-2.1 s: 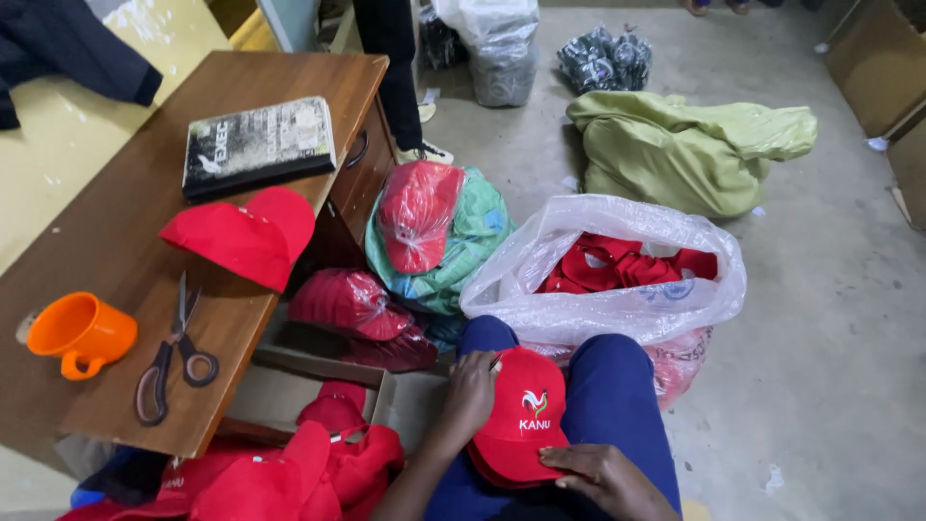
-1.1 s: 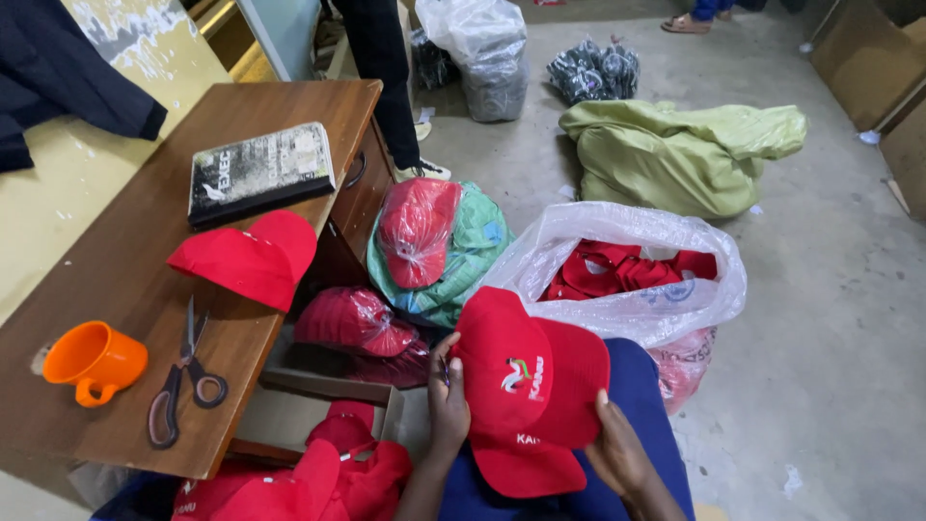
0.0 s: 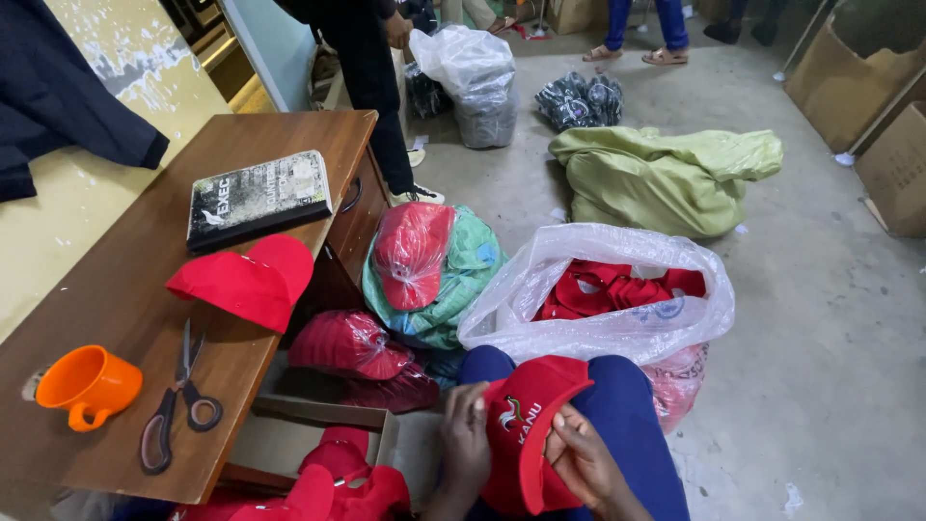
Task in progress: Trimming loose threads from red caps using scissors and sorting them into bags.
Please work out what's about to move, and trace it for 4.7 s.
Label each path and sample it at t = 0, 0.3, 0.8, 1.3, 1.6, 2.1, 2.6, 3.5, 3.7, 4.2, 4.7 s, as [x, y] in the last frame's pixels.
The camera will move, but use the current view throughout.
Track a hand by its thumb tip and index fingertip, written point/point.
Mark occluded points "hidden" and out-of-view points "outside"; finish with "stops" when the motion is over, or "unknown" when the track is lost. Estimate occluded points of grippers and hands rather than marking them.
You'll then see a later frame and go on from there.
red KANU cap: [532, 428] [529, 404] [523, 436] [520, 412] [514, 395] [516, 411] [523, 419] [523, 419] [525, 418] [537, 405] [541, 408]
left hand: [480, 402]/[491, 386] [541, 462]/[533, 414] [463, 433]/[476, 404] [478, 433]/[486, 404] [508, 445]/[517, 410] [533, 442]/[537, 407] [512, 433]/[510, 403] [519, 457]/[517, 432] [524, 459]/[519, 432] stops
right hand: [552, 415]/[535, 399] [545, 421]/[530, 401] [563, 400]/[567, 413] [530, 427]/[517, 403] [516, 469]/[503, 407] [549, 441]/[522, 409] [559, 413]/[529, 410] [562, 405]/[522, 403] [565, 410]/[534, 402] [571, 427]/[552, 405] [588, 421]/[555, 402]

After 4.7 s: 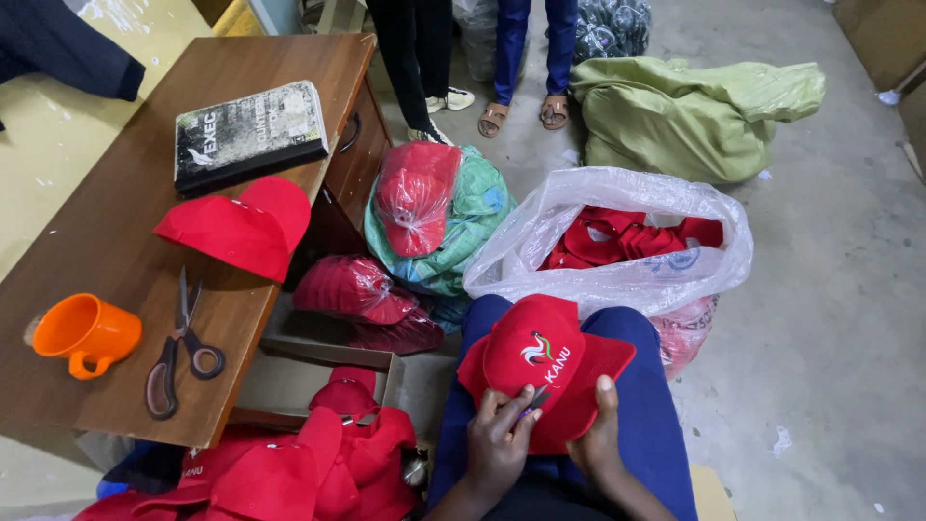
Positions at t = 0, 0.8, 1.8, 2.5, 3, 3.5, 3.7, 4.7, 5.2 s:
red KANU cap: [553, 363] [550, 365] [549, 364] [548, 363] [535, 360] stops
small purple thread snips: [534, 401] [529, 404] [533, 402] [534, 402] [518, 391] [516, 390] [514, 391] [516, 383] [518, 383]
left hand: [536, 411]/[531, 387] [526, 414]/[526, 391] [532, 412]/[528, 389] [533, 412]/[530, 391] [521, 401]/[518, 375] [528, 393]/[519, 374] stops
right hand: [602, 378]/[567, 357] [603, 382]/[573, 358] [599, 390]/[566, 368] [596, 394]/[567, 372] [564, 401]/[535, 366] [557, 406]/[542, 367] stops

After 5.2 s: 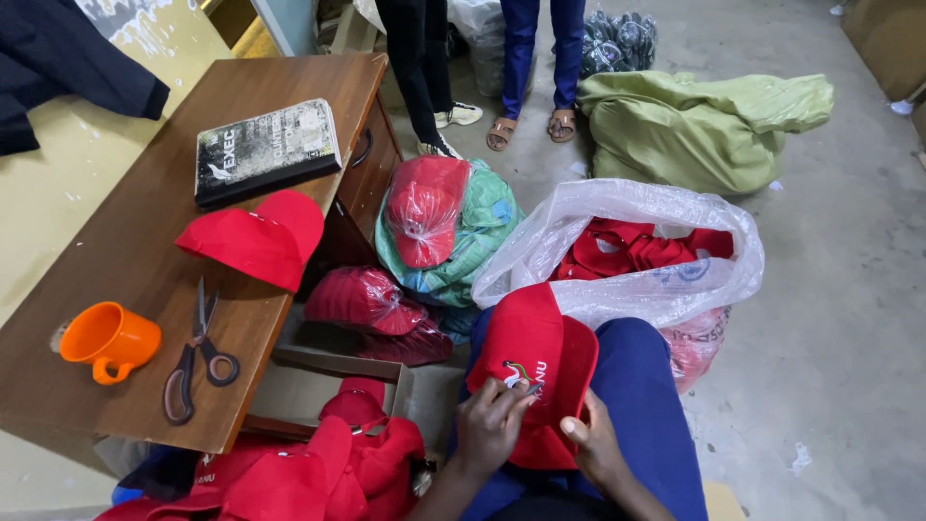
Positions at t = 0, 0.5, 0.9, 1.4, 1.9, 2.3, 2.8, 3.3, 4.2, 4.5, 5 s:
red KANU cap: [537, 366] [535, 366] [535, 366] [536, 363] [541, 374] [539, 374] [543, 377] [538, 379] stops
small purple thread snips: [525, 392] [522, 392] [521, 393] [517, 387] [524, 390] [493, 384] [495, 386] [492, 385] [514, 394] stops
left hand: [531, 397]/[527, 385] [533, 397]/[525, 377] [533, 395]/[526, 379] [529, 391]/[518, 375] [533, 395]/[522, 370] [497, 393]/[497, 365] [505, 390]/[503, 365] [501, 387]/[501, 369] [517, 404]/[518, 381] [515, 406]/[517, 383] [514, 404]/[525, 392]
right hand: [560, 420]/[547, 378] [558, 431]/[547, 377] [548, 434]/[545, 379] [559, 430]/[550, 372] [577, 419]/[540, 374] [575, 418]/[536, 373] [578, 424]/[539, 379] [576, 426]/[538, 379] [572, 401]/[555, 360] stops

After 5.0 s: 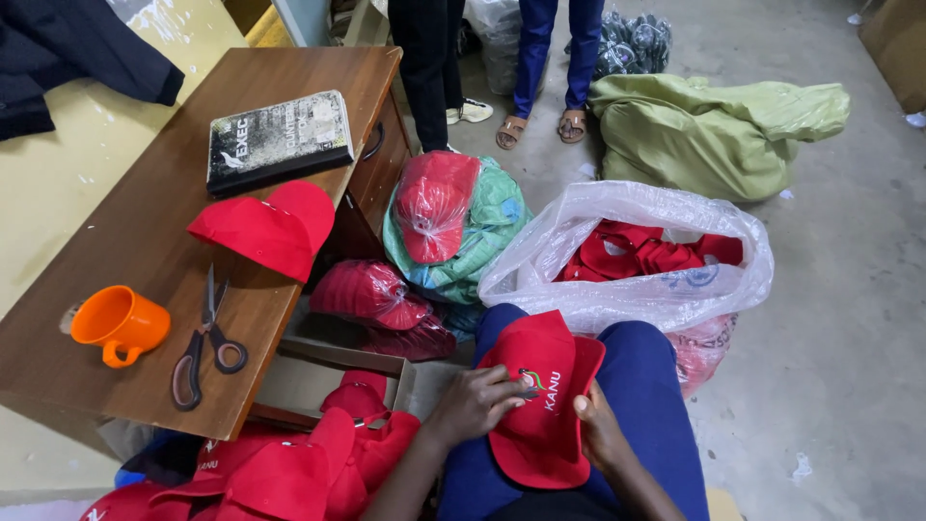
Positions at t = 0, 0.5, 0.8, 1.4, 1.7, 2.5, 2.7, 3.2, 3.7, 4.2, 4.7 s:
red KANU cap: [547, 384] [547, 387] [547, 385] [549, 390] [548, 387] [551, 365] [571, 361] [510, 362] [295, 440] [221, 501] [212, 478]
red KANU cap: [531, 457] [531, 457] [531, 457] [531, 457] [531, 457] [531, 457] [531, 457] [530, 421] [529, 393] stops
small purple thread snips: [522, 392] [524, 394] [525, 393] [527, 390] [504, 390] [513, 399] [468, 374] [555, 453] [387, 457] [258, 461] [433, 404]
left hand: [522, 401]/[534, 389] [519, 399]/[526, 389] [525, 402]/[532, 391] [526, 399]/[530, 384] [525, 396]/[525, 366] [525, 403]/[544, 386] [479, 364]/[479, 333] [572, 434]/[565, 393] [404, 400]/[407, 407] [309, 460]/[306, 460] [426, 410]/[423, 419]
right hand: [581, 400]/[562, 362] [580, 400]/[561, 361] [576, 401]/[558, 357] [576, 403]/[557, 359] [577, 399]/[557, 357] [583, 407]/[567, 366] [616, 413]/[604, 371] [569, 428]/[555, 406] [550, 397]/[533, 387] [550, 394]/[536, 387] [537, 459]/[526, 418]

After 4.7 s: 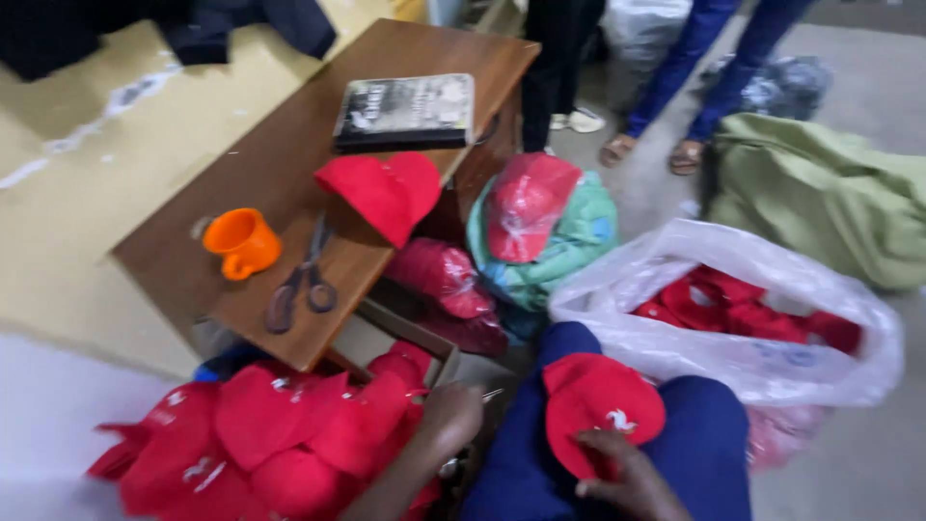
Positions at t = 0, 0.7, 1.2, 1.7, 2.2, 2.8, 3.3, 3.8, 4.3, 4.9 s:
red KANU cap: [602, 411] [601, 431] [610, 418] [639, 429] [648, 420] [665, 418] [660, 418] [671, 402] [678, 394] [682, 396]
small purple thread snips: [489, 395] [573, 357] hidden hidden hidden [589, 424] [566, 425] hidden hidden [582, 393]
left hand: [481, 398]/[476, 406] [573, 360]/[563, 369] [560, 355]/[564, 354] [555, 367]/[565, 349] [551, 367]/[560, 357] [612, 431]/[625, 403] [586, 419]/[595, 388] [591, 416]/[594, 386] [652, 486]/[655, 423] [586, 409]/[610, 382]
right hand: [583, 481]/[580, 437] [591, 506]/[581, 478] [690, 413]/[688, 405] [702, 411]/[662, 405] [724, 427]/[655, 397] [643, 422]/[640, 386] [662, 394]/[662, 404] [622, 417]/[613, 398] [667, 429]/[643, 390] [668, 433]/[653, 377]

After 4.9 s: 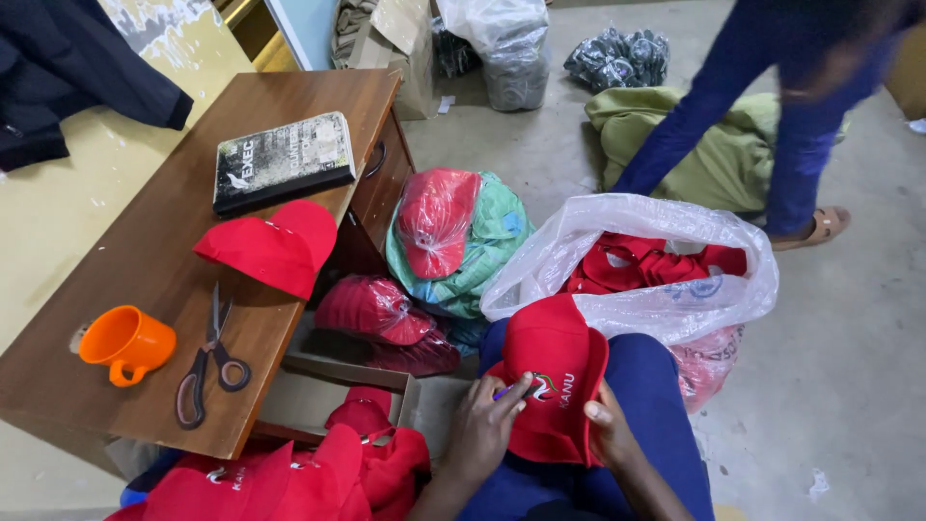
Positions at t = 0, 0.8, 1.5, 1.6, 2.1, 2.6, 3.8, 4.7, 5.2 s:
red KANU cap: [554, 372] [556, 376] [553, 383] [553, 382] [552, 384] [550, 382] [547, 398] [548, 401] [544, 393]
small purple thread snips: [509, 391] [511, 394] [518, 388] [518, 387] [513, 393] [511, 390] [531, 411] stops
left hand: [518, 405]/[530, 373] [522, 397]/[525, 371] [517, 395]/[526, 379] [516, 393]/[527, 381] [517, 396]/[525, 388] [518, 398]/[523, 373] [530, 421]/[538, 399] [531, 419]/[540, 404] [537, 420]/[536, 393]
right hand: [585, 405]/[566, 357] [593, 399]/[560, 357] [595, 396]/[560, 368] [597, 395]/[561, 368] [596, 406]/[559, 368] [589, 387]/[563, 361] [593, 379]/[560, 376] [591, 385]/[552, 378] [586, 392]/[554, 381]

